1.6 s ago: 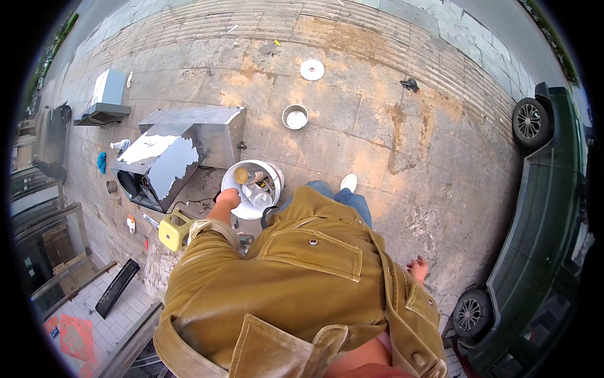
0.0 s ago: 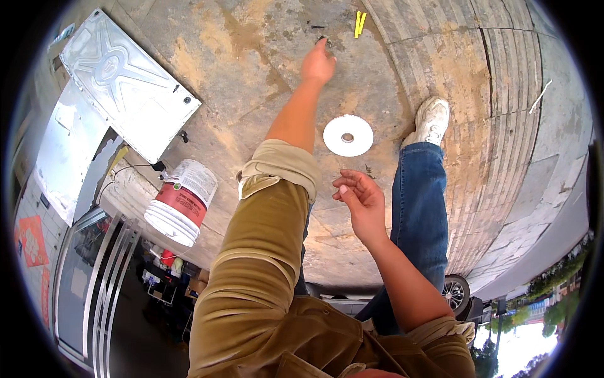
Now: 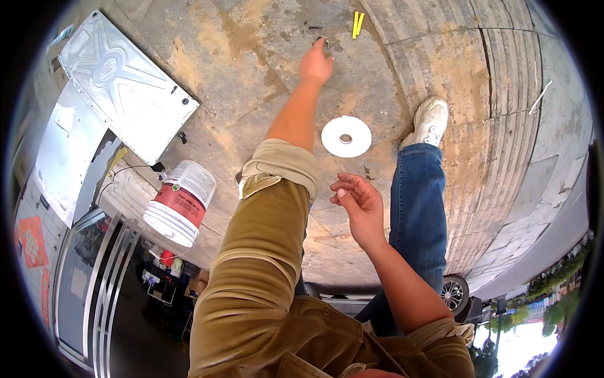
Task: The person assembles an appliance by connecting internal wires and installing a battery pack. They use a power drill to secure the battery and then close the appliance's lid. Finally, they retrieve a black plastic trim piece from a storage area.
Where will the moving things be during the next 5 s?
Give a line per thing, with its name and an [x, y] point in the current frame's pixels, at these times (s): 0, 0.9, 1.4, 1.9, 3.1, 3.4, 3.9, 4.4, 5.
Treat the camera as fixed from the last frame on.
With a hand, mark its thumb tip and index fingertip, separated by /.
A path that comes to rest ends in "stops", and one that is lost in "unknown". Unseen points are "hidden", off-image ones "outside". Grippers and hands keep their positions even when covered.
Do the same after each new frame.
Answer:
left hand: [330, 59]/[323, 43] [341, 65]/[334, 64] [339, 66]/[335, 60] [345, 63]/[341, 59] [333, 77]/[333, 69] [316, 41]/[315, 35] [306, 60]/[301, 57] [315, 65]/[311, 62] [335, 97]/[330, 86]
right hand: [339, 190]/[338, 175] [355, 183]/[352, 171] unknown

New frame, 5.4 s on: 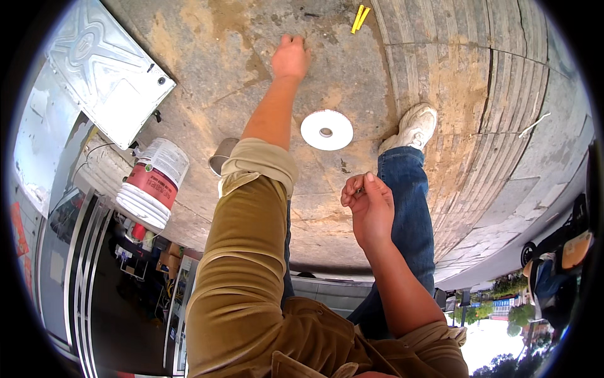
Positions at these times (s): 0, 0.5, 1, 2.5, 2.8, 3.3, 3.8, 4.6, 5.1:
handful of small dark screws: [359, 192] [359, 193] [372, 184] [363, 185] [363, 185] [373, 178] [365, 186] [345, 185] hidden
long dark screw: [311, 14] [311, 14] [311, 14] [311, 14] [311, 14] [311, 14] [311, 14] [309, 68] hidden
left hand: [306, 50]/[301, 38] [294, 25]/[294, 18] [361, 177]/[368, 172] [319, 53]/[315, 47] [322, 49]/[317, 44] [333, 60]/[327, 53] [320, 39]/[314, 27] [318, 71]/[314, 67] [188, 217]/[189, 216]
right hand: [369, 174]/[358, 191] [370, 175]/[360, 191] [389, 160]/[371, 160] [374, 170]/[362, 183] [373, 170]/[362, 183] [385, 166]/[370, 171] [379, 167]/[366, 182] [359, 165]/[344, 179] [380, 240]/[365, 250]

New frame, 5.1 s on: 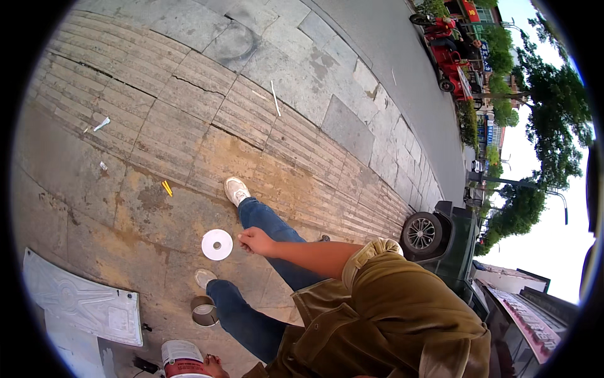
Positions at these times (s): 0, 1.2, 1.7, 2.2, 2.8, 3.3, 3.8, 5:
left hand: [206, 346]/[206, 345] outside outside outside outside outside unknown
right hand: [237, 234]/[242, 244] [387, 318]/[385, 324] outside outside outside outside unknown

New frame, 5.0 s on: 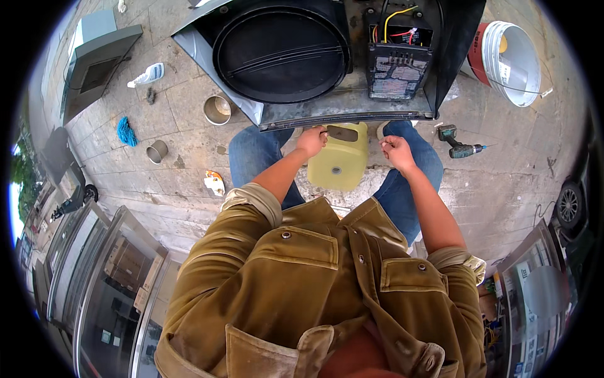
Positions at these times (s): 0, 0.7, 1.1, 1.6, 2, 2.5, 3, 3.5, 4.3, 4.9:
yellow plastic stool: [338, 157] [336, 146] stops
handful of small dark screws: hidden [384, 130] [371, 127] [344, 111] [331, 102] [334, 101] hidden hidden hidden hidden
left hand: [325, 137]/[326, 138] [333, 140]/[331, 142] [319, 93]/[318, 92] [319, 87]/[323, 88] [319, 88]/[324, 90] [299, 87]/[299, 87] [311, 99]/[308, 94] [326, 98]/[326, 93] [338, 97]/[341, 95] [340, 101]/[339, 100]
right hand: [382, 148]/[379, 148] [379, 133]/[376, 131] [372, 125]/[365, 121] [345, 109]/[339, 105] [332, 101]/[328, 97] [338, 98]/[331, 96] [356, 95]/[358, 95] [414, 136]/[413, 127] [455, 141]/[459, 132] [499, 179]/[502, 176]

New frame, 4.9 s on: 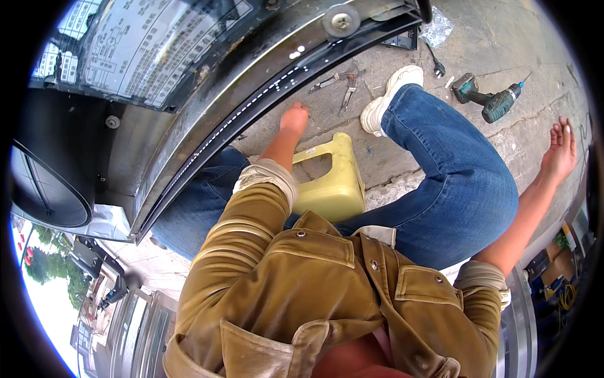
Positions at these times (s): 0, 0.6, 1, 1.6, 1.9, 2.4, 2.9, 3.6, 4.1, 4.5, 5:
teal and black cordless drill: [487, 98] [487, 98] [489, 98] [550, 161] hidden outside outside outside outside outside outside
black battery pack with worn label: [146, 49] [146, 49] [146, 49] [146, 49] [146, 49] [146, 49] [146, 49] [146, 49] outside outside outside
small metal screw: hidden hidden hidden hidden [300, 170] [130, 306] [135, 303] hidden hidden hidden hidden
left hand: [302, 114]/[302, 113] [305, 112]/[302, 117] [306, 112]/[306, 113] [306, 127]/[309, 123] [289, 166]/[297, 163] [122, 303]/[119, 302] [128, 324]/[126, 321] [44, 293]/[44, 293] [235, 55]/outside unknown
right hand: [567, 128]/[567, 120] [467, 109]/[478, 116] [482, 90]/[485, 96] [535, 141]/[542, 138] unknown

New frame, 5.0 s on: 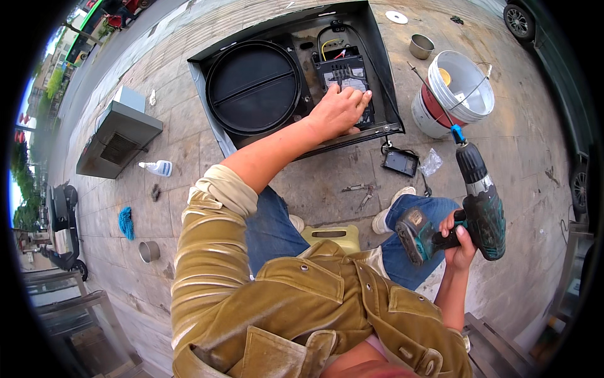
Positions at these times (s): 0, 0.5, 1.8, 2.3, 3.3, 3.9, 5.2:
teal and black cordless drill: [467, 215] [468, 215] [480, 214] [491, 139] [467, 65] [465, 60] [437, 251]
small metal screw: [411, 65] [417, 70] [382, 94] [363, 52] [347, 47] [346, 49] hidden
left hand: [355, 129]/[369, 94] [338, 130]/[358, 97] [355, 100]/[357, 68] [356, 101]/[356, 68] [359, 102]/[360, 69] [362, 103]/[362, 69] [313, 163]/[323, 153]
right hand: [460, 229]/[457, 212] [459, 230]/[456, 214] [466, 227]/[466, 219] [470, 165]/[473, 155] [459, 88]/[464, 90] [459, 85]/[462, 81] [427, 274]/[430, 249]

